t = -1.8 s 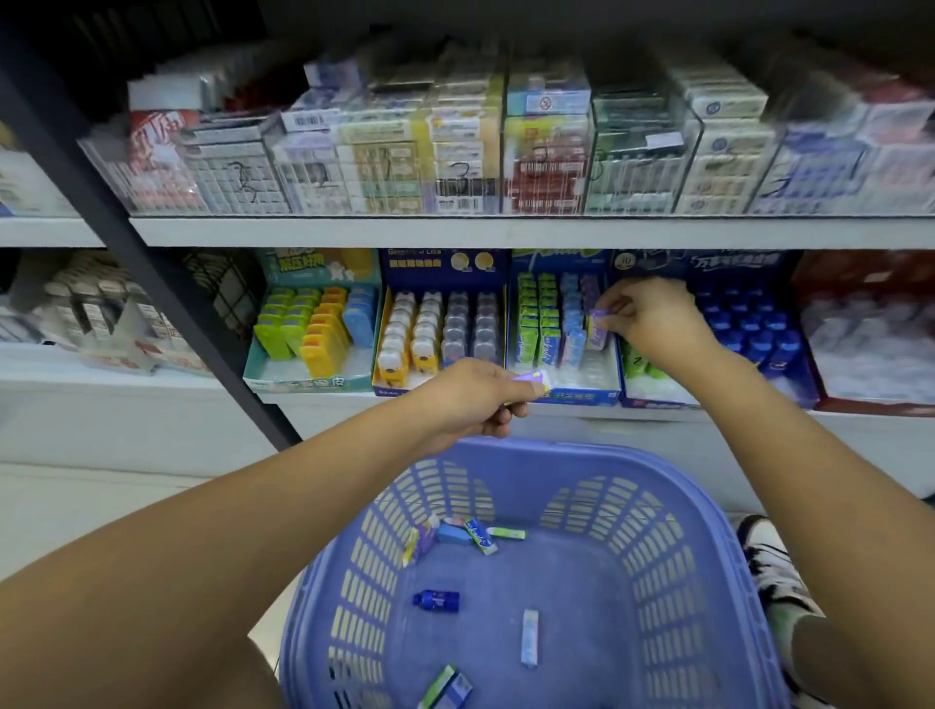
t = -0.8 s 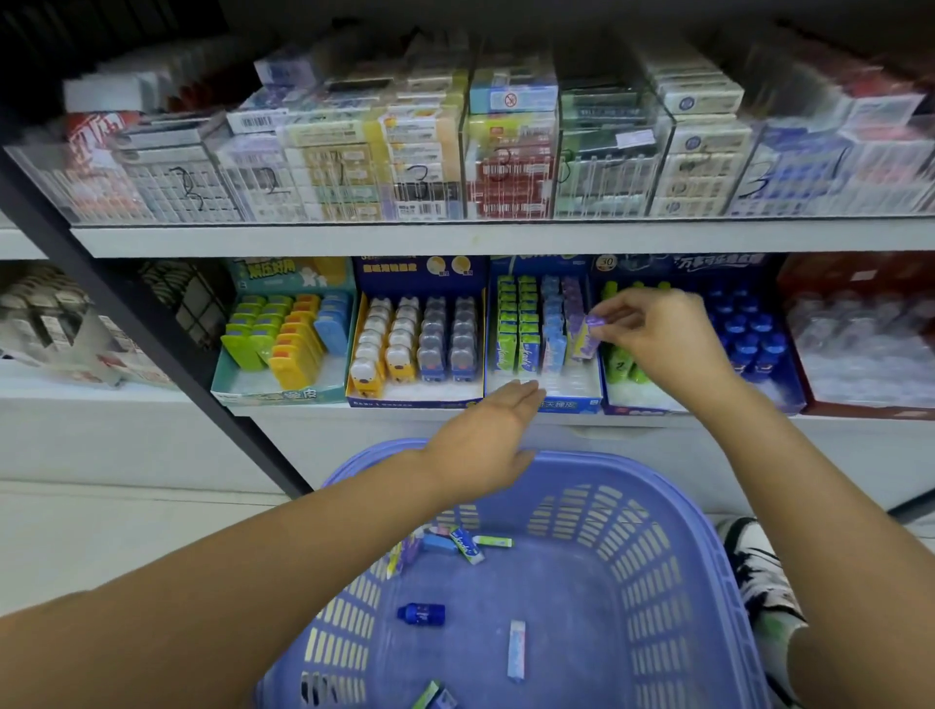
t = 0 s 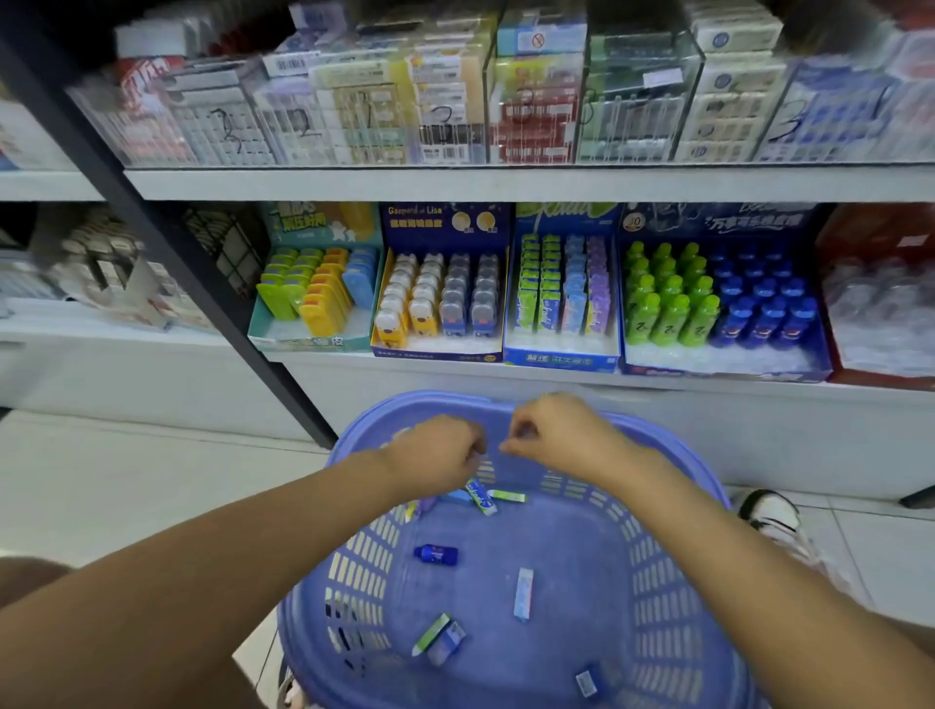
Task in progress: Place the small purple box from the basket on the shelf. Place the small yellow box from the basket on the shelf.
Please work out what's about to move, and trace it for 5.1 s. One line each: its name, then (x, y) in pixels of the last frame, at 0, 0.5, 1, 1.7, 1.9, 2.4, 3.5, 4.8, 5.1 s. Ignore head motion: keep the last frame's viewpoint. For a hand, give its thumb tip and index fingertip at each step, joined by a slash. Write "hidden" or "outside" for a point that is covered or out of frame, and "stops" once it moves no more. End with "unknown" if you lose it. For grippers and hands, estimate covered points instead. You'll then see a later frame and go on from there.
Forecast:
small purple and yellow box: (425, 506) (425, 506) (435, 505) (502, 452) (528, 433) (609, 312) hidden hidden hidden
small yellow and purple box: (411, 512) (411, 512) (433, 495) (472, 465) (488, 437) (526, 365) (609, 313) (599, 332) (599, 332)
small pink and light blue box: (523, 594) (523, 594) (523, 594) (523, 594) (523, 594) (523, 594) (523, 594) (523, 594) (496, 577)
left hand: (471, 448)/(478, 447) (426, 525)/(418, 502) (434, 520)/(435, 520) (481, 466)/(491, 464) (518, 436)/(511, 444) (521, 348)/(555, 369) (566, 394)/(568, 332) (460, 511)/(467, 484) (463, 493)/(468, 476)
right hand: (500, 443)/(514, 440) (520, 513)/(502, 490) (446, 502)/(447, 499) (502, 460)/(493, 437) (531, 424)/(522, 417) (612, 303)/(619, 292) (623, 301)/(622, 287) (502, 565)/(509, 567) (497, 571)/(507, 572)

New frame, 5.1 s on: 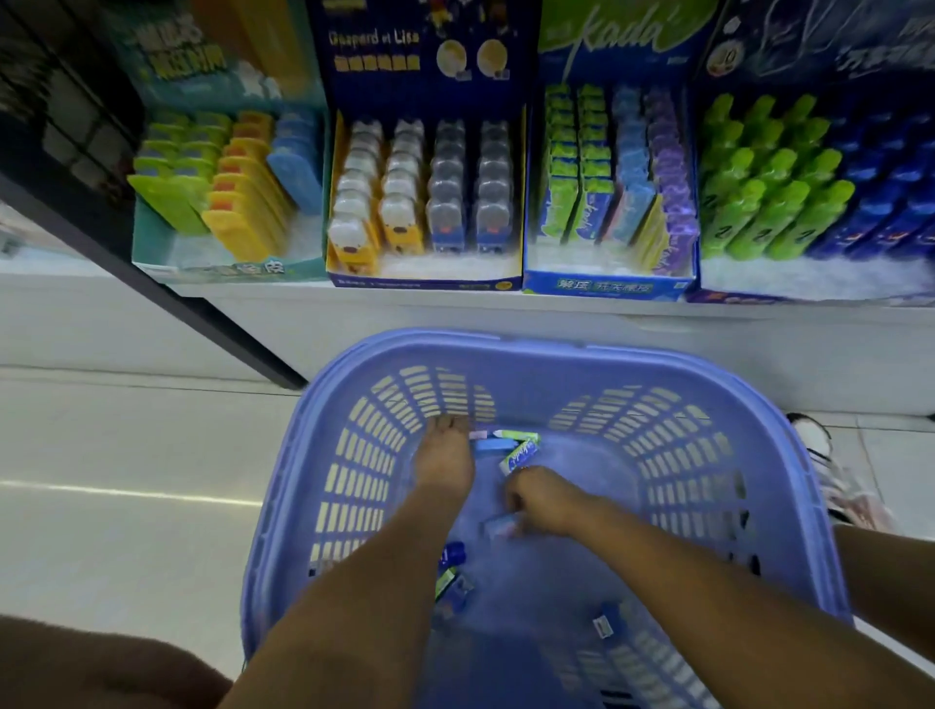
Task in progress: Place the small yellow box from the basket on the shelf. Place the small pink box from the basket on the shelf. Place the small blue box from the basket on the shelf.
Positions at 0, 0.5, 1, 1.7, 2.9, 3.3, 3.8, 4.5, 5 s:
small pink and light blue box: (503, 526) (533, 469) (639, 338) (656, 215) hidden hidden hidden hidden hidden
small pink and light blue box: (478, 434) (469, 459) (538, 369) (532, 299) (638, 236) (643, 254) stops
small green and blue box: (519, 456) (519, 456) (519, 456) (519, 456) (519, 456) (519, 456) (519, 456) (532, 470) (560, 430)
small green and blue box: (514, 434) (514, 434) (514, 434) (514, 434) (514, 434) (514, 434) (514, 434) (532, 454) (537, 405)
left hand: (460, 436)/(464, 415) (466, 452)/(453, 483) (547, 333)/(570, 369) (523, 276)/(566, 295) (599, 325)/(596, 244) (568, 313)/(573, 332) (479, 507)/(478, 477) (499, 478)/(490, 468) (546, 421)/(556, 418)
right hand: (504, 520)/(516, 522) (544, 482)/(532, 470) (568, 321)/(618, 340) (637, 215)/(648, 191) (640, 235)/(651, 219) (618, 256)/(623, 232) (538, 470)/(528, 436) (530, 479)/(547, 450) (545, 449)/(562, 420)

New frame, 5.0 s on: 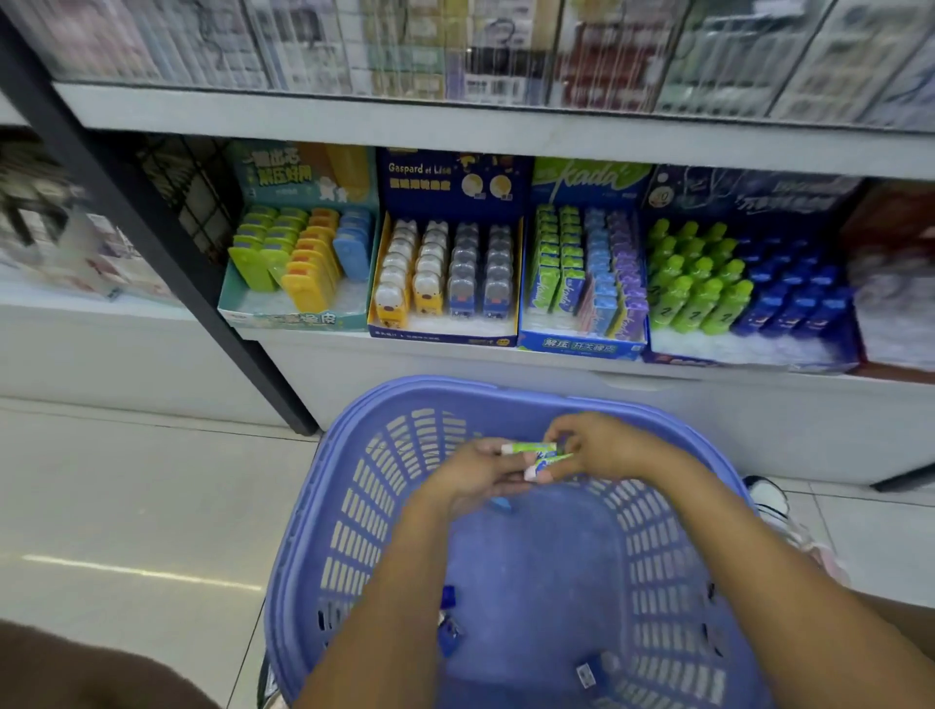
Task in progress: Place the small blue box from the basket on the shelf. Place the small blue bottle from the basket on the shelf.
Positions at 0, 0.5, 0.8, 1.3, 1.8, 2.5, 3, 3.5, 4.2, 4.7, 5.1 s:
small green and blue box: (546, 465) (611, 286) (573, 291) (571, 295) hidden hidden (570, 303) stops
small green and blue box: (527, 447) (523, 331) (508, 324) (507, 323) (523, 298) (538, 301) stops
small blue case with clear cap: (449, 634) (449, 634) (449, 634) (449, 634) (449, 634) (449, 634) (449, 634) (449, 634) (484, 582) (439, 376) (411, 349)
small blue case with clear cap: (590, 674) (590, 674) (590, 674) (590, 674) (590, 674) (590, 674) (590, 674) (589, 673) (533, 548) (518, 330) (499, 308)
left hand: (534, 459)/(543, 457) (503, 319)/(514, 334) (510, 338)/(514, 334) (509, 338)/(506, 330) (523, 311)/(519, 294) (535, 359)/(544, 315) (457, 540)/(448, 536) (433, 638)/(452, 618) (487, 577)/(488, 580) (444, 375)/(455, 372) (419, 341)/(430, 341)
right hand: (533, 481)/(548, 457) (599, 297)/(603, 269) (571, 290)/(581, 266) (573, 292)/(574, 277) (527, 284)/(531, 271) (541, 282)/(547, 284) (529, 546)/(522, 519) (614, 663)/(600, 642) (523, 535)/(539, 538) (534, 328)/(522, 308) (498, 302)/(491, 283)

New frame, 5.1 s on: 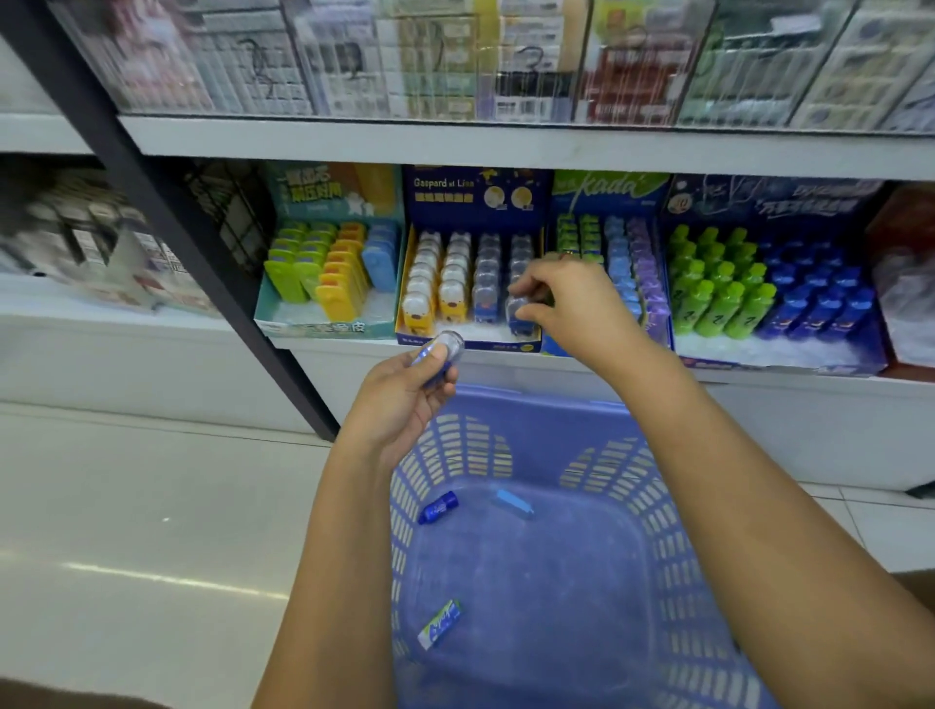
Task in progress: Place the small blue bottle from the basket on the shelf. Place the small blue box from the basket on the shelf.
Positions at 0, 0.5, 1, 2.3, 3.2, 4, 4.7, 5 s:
small green and blue box: (440, 624) (440, 624) (440, 624) (440, 624) hidden hidden (342, 358) (347, 354)
small blue case with clear cap: (437, 355) (433, 346) (450, 331) (485, 319) stops
flat light blue case: (513, 501) (513, 501) (513, 501) (513, 501) (508, 499) (475, 361) (375, 276) (379, 279)
left hand: (445, 347)/(456, 346) (442, 338)/(455, 337) (459, 327)/(475, 312) (457, 358)/(463, 336) (455, 594)/(445, 584) (446, 392)/(449, 404) (361, 356)/(345, 350) (369, 352)/(354, 342)
right hand: (521, 309)/(514, 290) (521, 312)/(518, 295) (462, 316)/(465, 306) (484, 306)/(485, 288) (516, 513)/(515, 492) (473, 361)/(471, 329) (380, 275)/(373, 255) (390, 261)/(385, 248)

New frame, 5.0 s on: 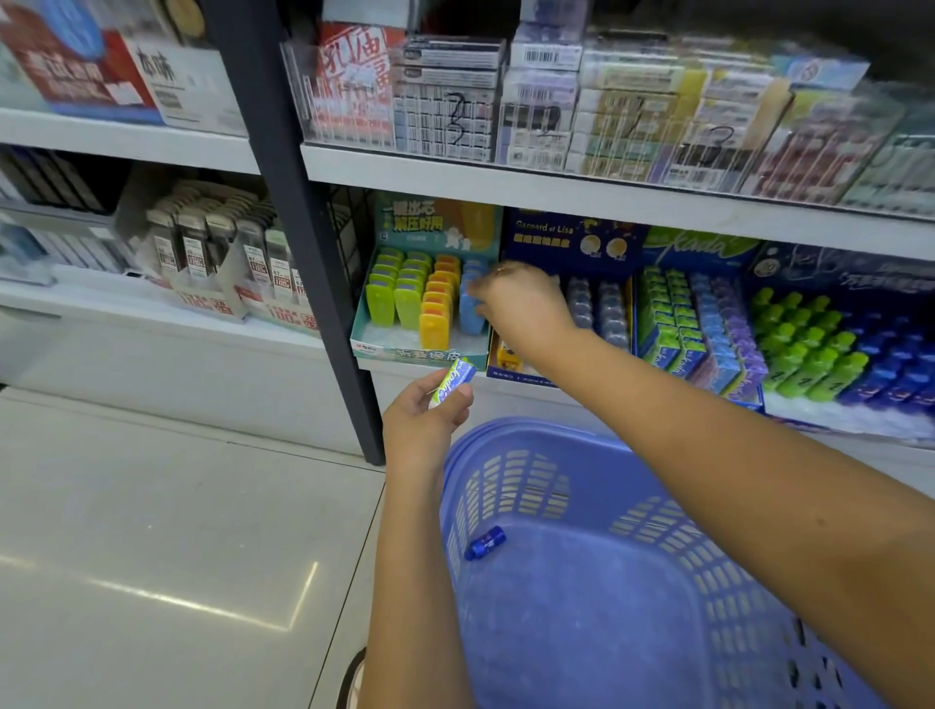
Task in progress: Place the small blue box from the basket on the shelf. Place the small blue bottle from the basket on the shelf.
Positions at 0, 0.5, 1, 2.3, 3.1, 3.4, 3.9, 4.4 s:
small green and blue box: (451, 383) (480, 370) (674, 337) (688, 370) stops
small dark blue bottle: (485, 542) (485, 542) hidden (497, 532) (634, 501) (716, 443) (912, 385) (881, 392)
left hand: (466, 382)/(453, 371) (479, 376)/(475, 351) (626, 381)/(615, 346) (495, 544)/(484, 531) (648, 510)/(654, 499) (729, 458)/(728, 448) (798, 427)/(783, 390) (781, 447)/(785, 398)
right hand: (487, 295)/(480, 282) (492, 301)/(471, 267) (673, 323)/(685, 311) (621, 577)/(609, 557) (663, 509)/(650, 495) (751, 448)/(743, 434) (929, 388)/outside (901, 397)/(896, 365)

